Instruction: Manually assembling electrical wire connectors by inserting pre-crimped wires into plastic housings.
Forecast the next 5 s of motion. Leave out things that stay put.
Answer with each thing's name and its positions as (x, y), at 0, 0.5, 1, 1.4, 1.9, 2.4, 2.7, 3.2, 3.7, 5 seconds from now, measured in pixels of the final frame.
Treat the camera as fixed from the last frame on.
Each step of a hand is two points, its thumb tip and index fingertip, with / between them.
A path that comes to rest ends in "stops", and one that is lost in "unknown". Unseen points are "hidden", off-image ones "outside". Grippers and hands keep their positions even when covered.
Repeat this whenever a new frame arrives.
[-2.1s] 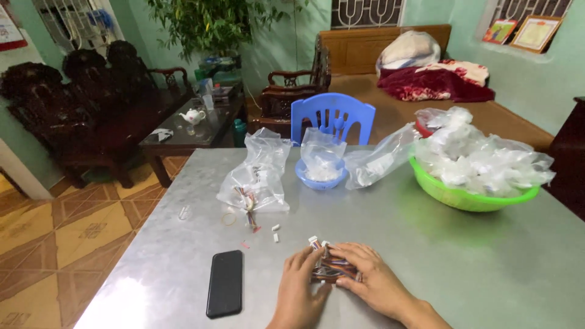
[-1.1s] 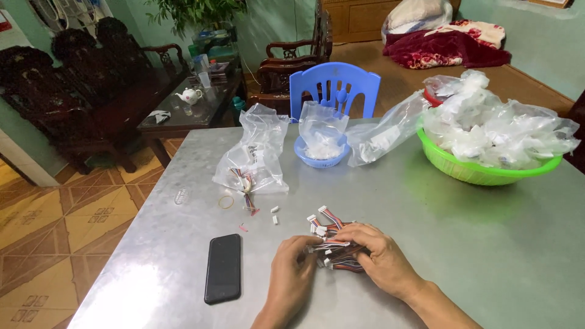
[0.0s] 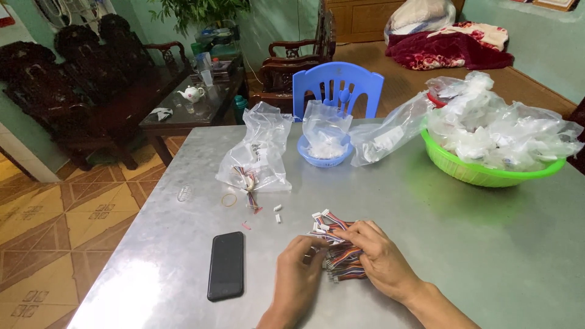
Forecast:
left hand: (323, 252)/(329, 247) (313, 247)/(319, 241) (310, 253)/(316, 235) (304, 260)/(313, 229) (302, 251)/(309, 229) (316, 252)/(314, 229) (315, 255)/(314, 230) (330, 257)/(322, 239) (308, 257)/(323, 245) (340, 273)/(333, 272)
right hand: (374, 257)/(332, 231) (375, 257)/(336, 228) (335, 262)/(339, 221) (367, 251)/(344, 234) (362, 242)/(343, 226) (356, 232)/(350, 225) (359, 235)/(349, 219) (350, 242)/(355, 209) (357, 258)/(347, 232) (346, 291)/(339, 236)

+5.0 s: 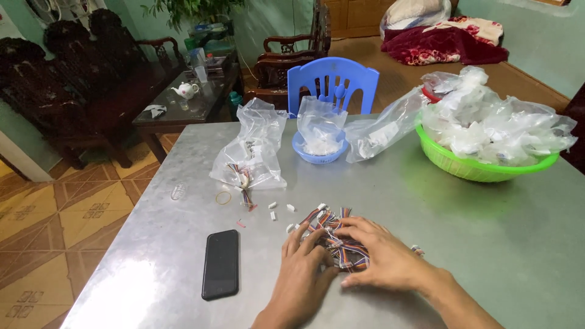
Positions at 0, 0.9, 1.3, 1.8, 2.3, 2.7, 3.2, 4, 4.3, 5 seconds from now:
bunch of multicolored ribbon wires: (336, 239) (324, 244) (325, 250) (328, 257) (334, 247) (333, 246) (327, 238) (308, 230) (312, 233) (315, 229)
left hand: (335, 270)/(328, 269) (287, 252)/(285, 220) (293, 250)/(289, 221) (296, 233)/(300, 232) (288, 242)/(283, 226) (285, 245)/(293, 221) (261, 232)/(279, 216) (273, 231)/(293, 250) (265, 230)/(286, 251) (312, 237)/(314, 270)
right hand: (342, 288)/(334, 233) (343, 268)/(333, 229) (315, 222)/(302, 208) (308, 230)/(304, 229) (365, 244)/(370, 206) (370, 258)/(362, 229) (313, 278)/(302, 272) (324, 239)/(322, 235) (308, 236)/(298, 231) (345, 244)/(347, 240)

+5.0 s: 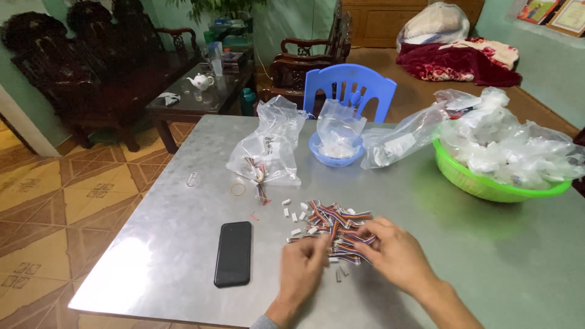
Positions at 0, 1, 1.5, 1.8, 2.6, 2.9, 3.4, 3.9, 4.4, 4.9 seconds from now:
single multicolored ribbon wire: hidden (358, 248) (350, 248) (357, 255) (362, 260) (363, 255) (362, 250) (351, 245) (383, 235) (377, 245)
left hand: (327, 236)/(326, 268) (355, 265)/(349, 267) (348, 269)/(352, 268) (354, 276)/(355, 283) (360, 281)/(357, 287) (358, 273)/(355, 279) (352, 265)/(352, 272) (348, 262)/(349, 267) (349, 272)/(358, 260) (351, 274)/(346, 274)
right hand: (357, 247)/(358, 243) (354, 262)/(354, 260) (347, 261)/(351, 265) (351, 269)/(354, 272) (359, 249)/(367, 254) (366, 241)/(367, 239) (353, 256)/(365, 268) (357, 253)/(365, 261) (376, 234)/(375, 229) (367, 251)/(374, 254)

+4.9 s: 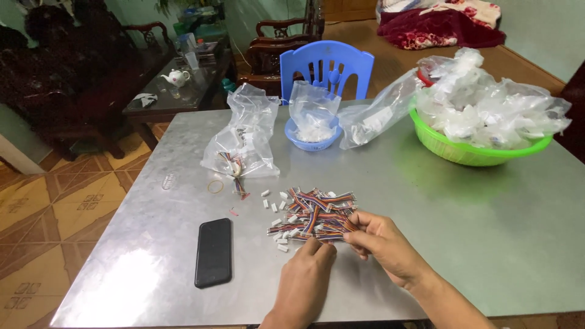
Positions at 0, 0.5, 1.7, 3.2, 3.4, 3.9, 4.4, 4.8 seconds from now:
single multicolored ribbon wire: (353, 228) (350, 232) (344, 236) (338, 244) (337, 242) (342, 235) stops
left hand: (332, 259)/(327, 261) (327, 247)/(323, 243) (319, 239)/(319, 233) (325, 247)/(324, 236) stops
right hand: (344, 235)/(350, 238) (340, 240)/(347, 244) (335, 243)/(337, 243) (331, 255)/(333, 253) (331, 252)/(335, 254) (336, 244)/(339, 245) (340, 247)/(346, 248) (339, 248)/(344, 250)

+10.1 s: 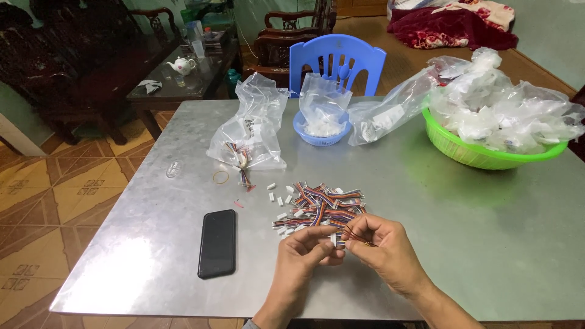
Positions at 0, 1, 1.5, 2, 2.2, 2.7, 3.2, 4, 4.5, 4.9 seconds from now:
right hand: (347, 241)/(358, 247) (345, 238)/(347, 244) (343, 241)/(346, 243) (346, 241)/(356, 247) (347, 241)/(354, 246) (339, 238)/(341, 241) (337, 240)/(340, 241) (343, 240)/(352, 245) (340, 239)/(344, 242) (338, 243)/(341, 240)

